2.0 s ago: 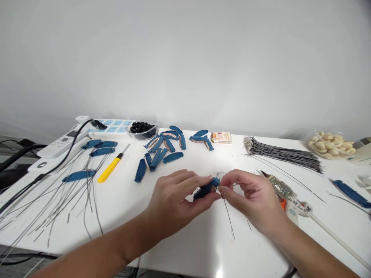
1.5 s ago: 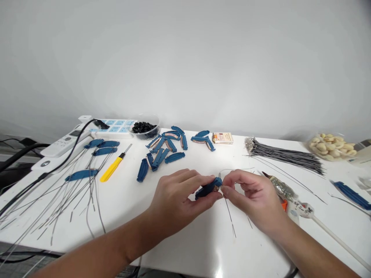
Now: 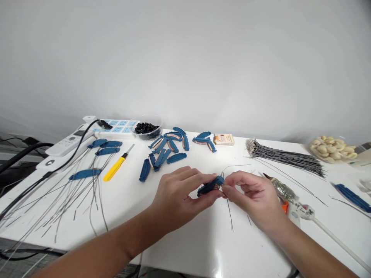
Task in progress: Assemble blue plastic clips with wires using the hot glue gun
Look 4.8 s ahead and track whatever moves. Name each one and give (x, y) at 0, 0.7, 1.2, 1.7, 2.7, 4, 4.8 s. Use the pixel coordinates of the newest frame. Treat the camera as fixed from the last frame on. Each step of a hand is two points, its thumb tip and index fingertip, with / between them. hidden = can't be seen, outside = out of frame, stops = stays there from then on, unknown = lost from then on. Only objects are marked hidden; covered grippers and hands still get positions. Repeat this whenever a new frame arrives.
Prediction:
blue plastic clip with wires: (210, 185) (212, 186) (213, 188) (213, 190) (215, 195) stops
left hand: (220, 192)/(218, 180) (214, 174)/(219, 182) (215, 174)/(221, 183) (216, 175)/(222, 185) (218, 180)/(223, 191) (220, 183)/(225, 197) (223, 190)/(224, 192)
right hand: (222, 187)/(223, 192) (228, 176)/(226, 178) (228, 179)/(227, 185) (230, 176)/(227, 188) (226, 181)/(226, 194) (226, 185)/(228, 197) (224, 186)/(228, 198)

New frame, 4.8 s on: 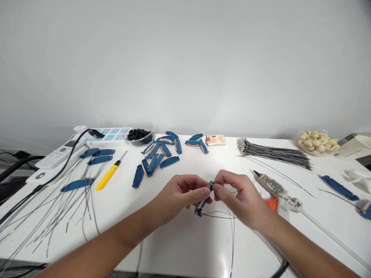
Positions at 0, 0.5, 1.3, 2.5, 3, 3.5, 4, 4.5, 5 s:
left hand: (211, 191)/(213, 193) (211, 193)/(212, 194) (209, 187)/(211, 195) (206, 181)/(215, 193) (206, 179)/(213, 190) (207, 183)/(214, 185) (207, 184)/(214, 184) (207, 181)/(210, 188) (207, 181)/(212, 188)
right hand: (213, 186)/(217, 199) (212, 186)/(216, 199) (215, 188)/(215, 197) (215, 184)/(217, 194) (219, 178)/(219, 192) (218, 175)/(231, 193) (217, 179)/(231, 197) (215, 178)/(218, 190) (215, 177)/(218, 186)

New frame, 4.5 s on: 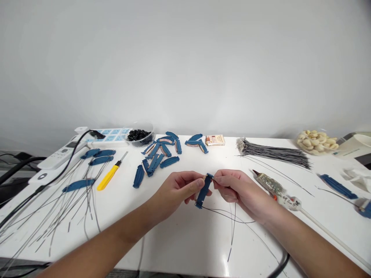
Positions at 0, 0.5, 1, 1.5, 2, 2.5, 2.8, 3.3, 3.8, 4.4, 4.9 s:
blue plastic clip with wires: (204, 191) (205, 192) (206, 193) (206, 194) (198, 183) (187, 172) (178, 165) (167, 159) (171, 162) (202, 187) (205, 190)
left hand: (206, 180)/(210, 187) (207, 180)/(212, 187) (207, 181)/(212, 190) (209, 182)/(212, 191) (198, 170)/(205, 176) (186, 158)/(195, 164) (174, 151)/(184, 156) (163, 144)/(174, 147) (167, 147)/(180, 152) (204, 174)/(206, 184) (206, 179)/(210, 186)
right hand: (214, 177)/(217, 189) (214, 177)/(217, 185) (212, 181)/(216, 189) (215, 182)/(220, 190) (214, 174)/(216, 184) (217, 167)/(217, 172) (217, 167)/(219, 173) (225, 161)/(224, 163) (238, 156)/(234, 154) (216, 177)/(215, 184) (215, 178)/(216, 185)

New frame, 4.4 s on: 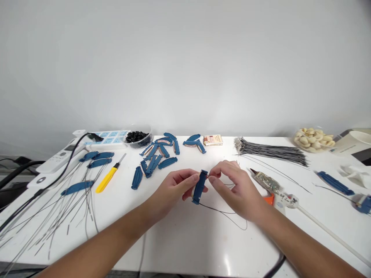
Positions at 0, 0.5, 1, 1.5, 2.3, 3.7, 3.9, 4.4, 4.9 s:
blue plastic clip with wires: (199, 187) (202, 190) (202, 193) (203, 194) (201, 192) (194, 187) (194, 187) (194, 184) (194, 183)
left hand: (201, 175)/(204, 184) (203, 179)/(207, 186) (203, 180)/(208, 187) (204, 183)/(207, 191) (207, 191)/(206, 188) (200, 189)/(204, 181) (201, 189)/(203, 180) (201, 189)/(203, 179) (201, 187)/(203, 177)
right hand: (213, 177)/(212, 184) (213, 178)/(213, 185) (212, 180)/(215, 188) (211, 182)/(215, 189) (207, 184)/(212, 191) (206, 188)/(201, 181) (207, 187)/(202, 179) (208, 185)/(202, 177) (208, 184)/(201, 176)

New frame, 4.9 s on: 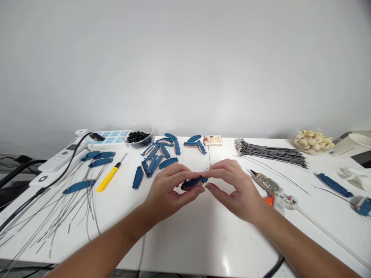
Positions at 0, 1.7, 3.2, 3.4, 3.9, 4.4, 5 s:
blue plastic clip with wires: (194, 183) (69, 159) (84, 176) stops
blue plastic clip: (138, 178) (138, 178) (207, 169) (206, 170) (206, 174) stops
thin black wire with metal tip: hidden hidden (264, 147) (250, 195) (229, 208) (238, 211) (233, 198)
left hand: (201, 187)/(203, 177) (70, 143)/(68, 154) (198, 173)/(192, 178) (203, 174)/(191, 182) (191, 176)/(186, 190) (194, 184)/(192, 196) (198, 189)/(199, 199)
right hand: (209, 184)/(201, 176) (218, 181)/(210, 179) (255, 144)/(256, 148) (236, 164)/(237, 168) (208, 180)/(210, 185) (208, 187)/(212, 200) (210, 195)/(208, 196)

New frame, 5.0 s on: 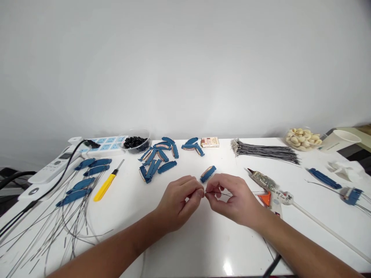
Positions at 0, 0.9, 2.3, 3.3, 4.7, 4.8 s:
thin black wire with metal tip: (233, 198) (233, 196) (234, 197) (239, 209) (232, 186) (232, 186)
left hand: (199, 191)/(201, 200) (201, 191)/(205, 197) (201, 193)/(208, 197) (200, 190)/(205, 193) (209, 205)/(202, 207) (209, 208)/(202, 207)
right hand: (211, 196)/(209, 197) (211, 193)/(211, 195) (213, 195)/(214, 198) (211, 188)/(210, 196) (215, 200)/(211, 207) (214, 201)/(208, 207)

